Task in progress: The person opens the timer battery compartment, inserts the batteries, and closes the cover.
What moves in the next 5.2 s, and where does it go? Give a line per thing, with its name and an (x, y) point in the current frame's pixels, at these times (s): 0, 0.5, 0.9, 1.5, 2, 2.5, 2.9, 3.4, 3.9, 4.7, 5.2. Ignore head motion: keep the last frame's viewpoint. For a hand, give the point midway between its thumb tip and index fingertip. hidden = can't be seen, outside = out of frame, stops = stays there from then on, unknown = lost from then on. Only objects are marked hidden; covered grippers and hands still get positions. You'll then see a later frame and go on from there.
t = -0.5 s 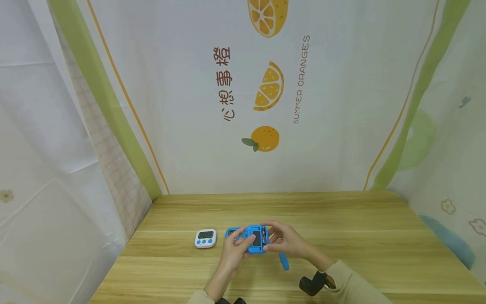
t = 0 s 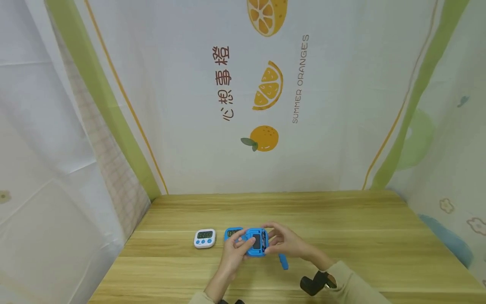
blue battery cover: (284, 262) (284, 262) (283, 260) (284, 257) (286, 255) (280, 239) (271, 234) (263, 237) (262, 238) (267, 247) (264, 241)
right hand: (259, 239) (275, 250) (278, 257) (278, 259) (280, 252) (275, 237) (266, 231) (259, 235) (259, 236) (261, 243) (261, 238)

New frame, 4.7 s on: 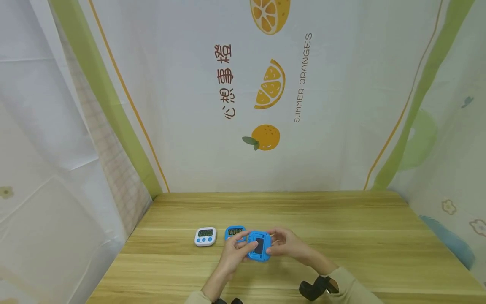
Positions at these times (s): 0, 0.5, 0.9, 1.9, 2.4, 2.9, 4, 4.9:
blue digital timer: (259, 246) (256, 241) (256, 239) (258, 239) (259, 237) (263, 237) (271, 236) hidden
blue battery cover: (267, 246) (265, 240) (264, 239) (266, 239) (266, 234) hidden hidden hidden
left hand: (251, 237) (248, 232) (247, 231) (249, 232) (248, 235) (252, 235) (263, 234) unknown
right hand: (261, 242) (262, 237) (261, 233) (263, 239) (265, 239) (267, 240) (274, 237) unknown

